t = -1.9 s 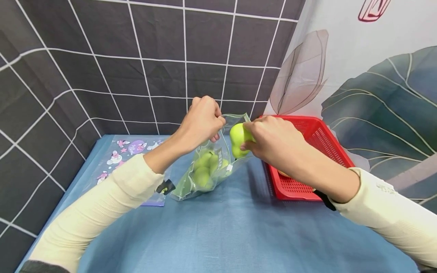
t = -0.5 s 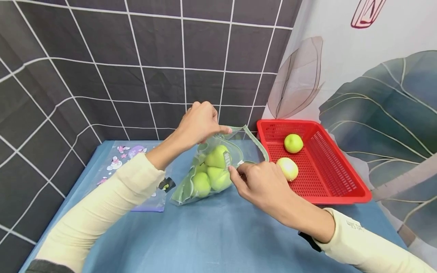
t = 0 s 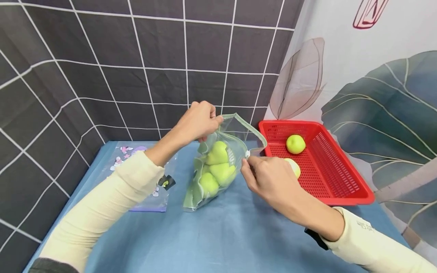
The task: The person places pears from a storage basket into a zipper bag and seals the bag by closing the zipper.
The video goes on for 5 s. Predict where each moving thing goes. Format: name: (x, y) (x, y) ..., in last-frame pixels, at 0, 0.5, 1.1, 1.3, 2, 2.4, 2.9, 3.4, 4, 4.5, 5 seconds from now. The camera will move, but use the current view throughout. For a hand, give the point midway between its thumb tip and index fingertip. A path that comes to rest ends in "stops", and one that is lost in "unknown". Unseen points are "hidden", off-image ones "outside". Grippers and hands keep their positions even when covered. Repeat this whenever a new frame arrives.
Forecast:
green-printed zipper bag: (218, 161) (227, 154) (223, 154) (217, 148) (213, 154) (213, 158) (213, 160) (214, 159) (221, 155) stops
green pear: (218, 152) (214, 149) (212, 151) (202, 147) (198, 157) (198, 158) (198, 158) (198, 158) hidden hidden hidden
left hand: (218, 121) (199, 119) (187, 116) (183, 112) (186, 108) (245, 122) (243, 132) (222, 126) (182, 114) (176, 114) (171, 113)
right hand: (253, 170) (258, 134) (254, 127) (253, 126) (250, 132) (248, 133) (248, 134) (254, 132) (269, 129) (270, 125) (270, 124)

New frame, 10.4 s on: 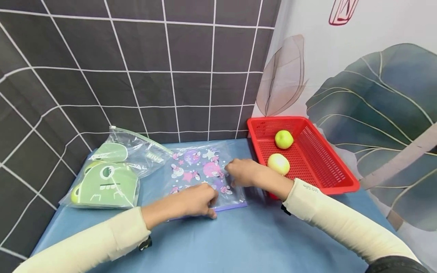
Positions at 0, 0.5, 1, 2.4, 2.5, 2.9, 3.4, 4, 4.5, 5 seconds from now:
purple-printed zipper bag: (203, 174) (204, 173) (199, 167) (197, 166) (198, 167) (197, 160) (203, 154) (207, 157) (200, 156) (197, 163)
left hand: (215, 213) (215, 208) (213, 188) (213, 152) (214, 151) (206, 138) (192, 125) (197, 133) (193, 126) (200, 132)
right hand: (234, 181) (233, 172) (237, 160) (222, 156) (221, 155) (228, 152) (244, 146) (233, 141) (239, 141) (236, 149)

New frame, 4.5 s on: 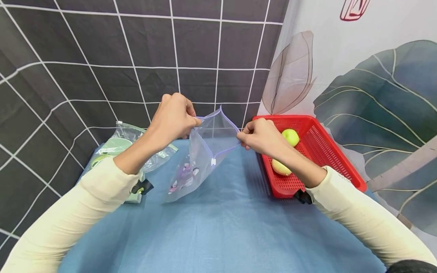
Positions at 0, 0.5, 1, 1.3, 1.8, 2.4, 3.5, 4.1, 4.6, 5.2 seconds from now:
purple-printed zipper bag: (203, 154) (198, 161) (198, 161) (197, 161) (197, 162) (196, 162) (196, 162) (197, 162) (195, 164) (197, 166)
green pear: (290, 137) (290, 137) (290, 137) (290, 137) (290, 137) (288, 138) (279, 127) (236, 119) (220, 136) (196, 165)
left hand: (198, 123) (205, 129) (204, 129) (205, 130) (204, 131) (205, 132) (204, 135) (207, 134) stops
right hand: (244, 139) (240, 147) (249, 135) (264, 128) (285, 126) (291, 131) (284, 125) (244, 117) (229, 135) (226, 142)

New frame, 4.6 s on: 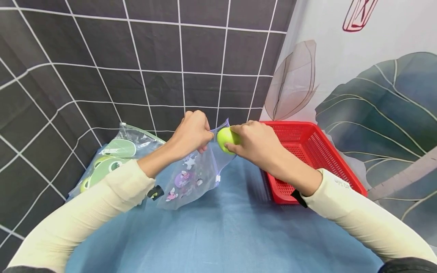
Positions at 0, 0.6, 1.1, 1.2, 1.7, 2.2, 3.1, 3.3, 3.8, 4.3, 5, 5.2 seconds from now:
green pear: (228, 140) (204, 167) (202, 164) (198, 164) (192, 166) (194, 165) (186, 165) (186, 165) (186, 166) (185, 165) (189, 165) (189, 164)
pale yellow pear: (284, 169) (284, 169) (284, 169) (284, 169) (284, 169) (285, 169) (284, 168) (284, 167) (275, 144) (253, 130) (230, 147) (225, 149)
left hand: (210, 138) (210, 135) (205, 127) (203, 126) (207, 128) (209, 128) (211, 129) (211, 131) (210, 131) (207, 129) stops
right hand: (232, 138) (229, 146) (258, 133) (264, 134) (284, 156) (283, 164) (284, 167) (284, 165) (279, 147) (257, 129) (229, 150) (226, 153)

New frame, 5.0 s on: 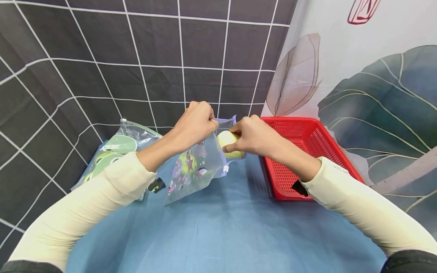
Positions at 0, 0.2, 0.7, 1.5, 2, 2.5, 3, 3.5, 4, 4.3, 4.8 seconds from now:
purple-printed zipper bag: (201, 162) (200, 161) (199, 161) (197, 159) (199, 160) (209, 152) (214, 145) (214, 144) (211, 133) (209, 138) (211, 146)
green pear: (188, 163) (188, 163) (183, 159) (183, 158) (185, 155) (188, 155) (192, 156) (185, 162) (184, 153) (183, 156) (182, 162)
pale yellow pear: (231, 144) (226, 146) (198, 169) (195, 169) (198, 168) (198, 168) (209, 166) (210, 167) (211, 155) (210, 158) (207, 161)
left hand: (208, 125) (207, 124) (206, 124) (208, 126) (212, 121) (198, 109) (185, 108) (179, 111) (166, 103) (166, 108) (224, 109)
right hand: (230, 146) (227, 149) (233, 146) (235, 165) (229, 175) (244, 147) (247, 123) (252, 116) (261, 109) (257, 116) (249, 123)

